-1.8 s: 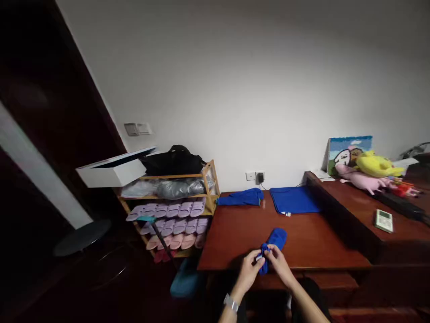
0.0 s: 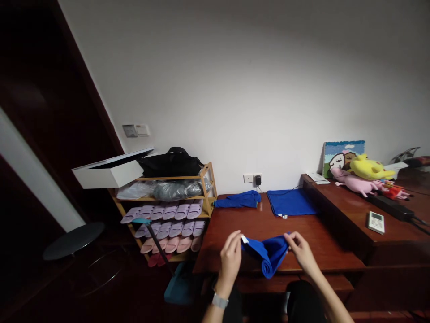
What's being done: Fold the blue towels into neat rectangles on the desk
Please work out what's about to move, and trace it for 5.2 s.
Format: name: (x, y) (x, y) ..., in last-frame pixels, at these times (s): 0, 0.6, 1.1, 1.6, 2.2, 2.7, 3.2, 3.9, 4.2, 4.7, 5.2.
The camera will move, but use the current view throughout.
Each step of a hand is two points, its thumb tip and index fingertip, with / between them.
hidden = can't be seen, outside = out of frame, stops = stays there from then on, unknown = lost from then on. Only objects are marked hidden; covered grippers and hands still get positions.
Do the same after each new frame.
blue towel: (269, 254) (269, 257) (272, 217) (262, 231) (263, 245) (263, 247) (260, 248) (261, 246) (263, 247) stops
left hand: (239, 239)/(244, 236) (177, 227)/(180, 221) (206, 194)/(206, 194) (205, 250)/(207, 251) (206, 270)/(209, 267) (221, 231)/(223, 228) (222, 230)/(221, 223) stops
right hand: (286, 234)/(289, 244) (364, 236)/(361, 227) (329, 192)/(327, 193) (324, 247)/(325, 249) (332, 266)/(326, 259) (298, 232)/(298, 227) (295, 228)/(296, 221) (276, 228)/(276, 221) (301, 225)/(302, 219) (292, 223)/(293, 217) (254, 230)/(254, 222)

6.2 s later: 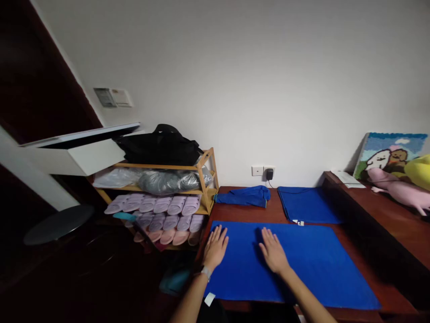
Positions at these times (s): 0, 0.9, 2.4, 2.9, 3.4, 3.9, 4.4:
blue towel: (284, 261) (275, 257) (275, 258) (276, 261) (277, 260) (259, 263) (234, 269)
left hand: (226, 238)/(226, 228) (222, 253)/(220, 239) (232, 260)/(233, 251) (367, 304)/(371, 297) unknown
right hand: (260, 244)/(262, 230) (338, 258)/(337, 248) (343, 237)/(338, 234) (334, 230)/(330, 227) (337, 233)/(334, 233) (285, 213)/(280, 212) (215, 225)/(212, 225)

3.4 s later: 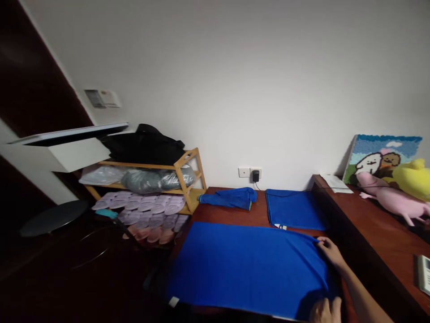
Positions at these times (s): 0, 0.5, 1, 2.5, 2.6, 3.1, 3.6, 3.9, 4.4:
blue towel: (254, 266) (223, 272) (202, 274) outside outside outside (225, 284) (228, 265) (231, 262)
right hand: (317, 241)/(316, 241) (260, 218)/(257, 216) (193, 227)/(191, 226) (297, 261)/(294, 240) (309, 270)/(304, 248) outside/(344, 311) (276, 228)/(277, 227) (255, 219)/(255, 216) (237, 265)/(239, 247)

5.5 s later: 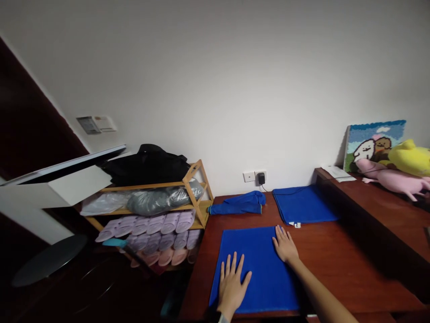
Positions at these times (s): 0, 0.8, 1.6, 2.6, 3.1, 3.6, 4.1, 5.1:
left hand: (250, 272)/(244, 253) (237, 237)/(233, 228) (274, 241)/(270, 229) (261, 245)/(257, 231) (246, 264)/(236, 250) (238, 267)/(228, 253) (273, 280)/(267, 260) (278, 275)/(273, 256)
right hand: (273, 238)/(276, 227) (274, 238)/(277, 227) (276, 238)/(277, 227) (277, 243)/(278, 232) (276, 241)/(278, 230) (283, 274)/(285, 257) (282, 274)/(283, 257) (285, 290)/(285, 270)

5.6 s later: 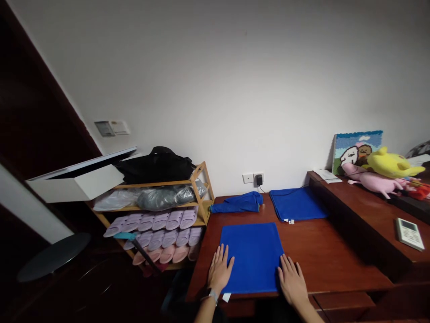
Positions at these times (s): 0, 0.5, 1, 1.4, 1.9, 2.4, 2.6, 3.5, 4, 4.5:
left hand: (232, 256)/(226, 244) (247, 249)/(243, 237) (238, 240)/(232, 231) (235, 241)/(228, 232) (268, 231)/(265, 222) (229, 235)/(223, 228) unknown
right hand: (277, 266)/(279, 253) (271, 245)/(274, 235) (272, 245)/(275, 235) (268, 230)/(271, 222) (269, 232)/(270, 224) (269, 231)/(271, 222) (269, 232)/(271, 223) (270, 235)/(272, 226) (272, 251)/(275, 240) (273, 253)/(275, 241)

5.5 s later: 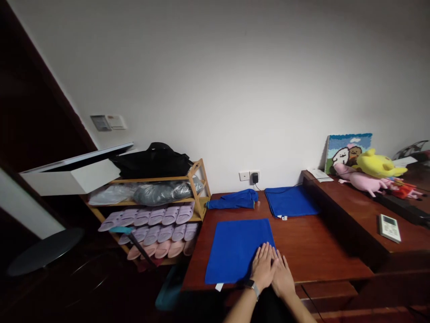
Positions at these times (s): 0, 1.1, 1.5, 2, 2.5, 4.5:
left hand: (273, 259)/(270, 244) (267, 247)/(265, 235) (229, 245)/(223, 236) (238, 237)/(233, 230) (236, 234)/(231, 226) unknown
right hand: (268, 267)/(267, 252) (267, 250)/(268, 238) (266, 247)/(269, 237) (262, 233)/(265, 225) (262, 233)/(266, 225) (271, 221)/(270, 214)

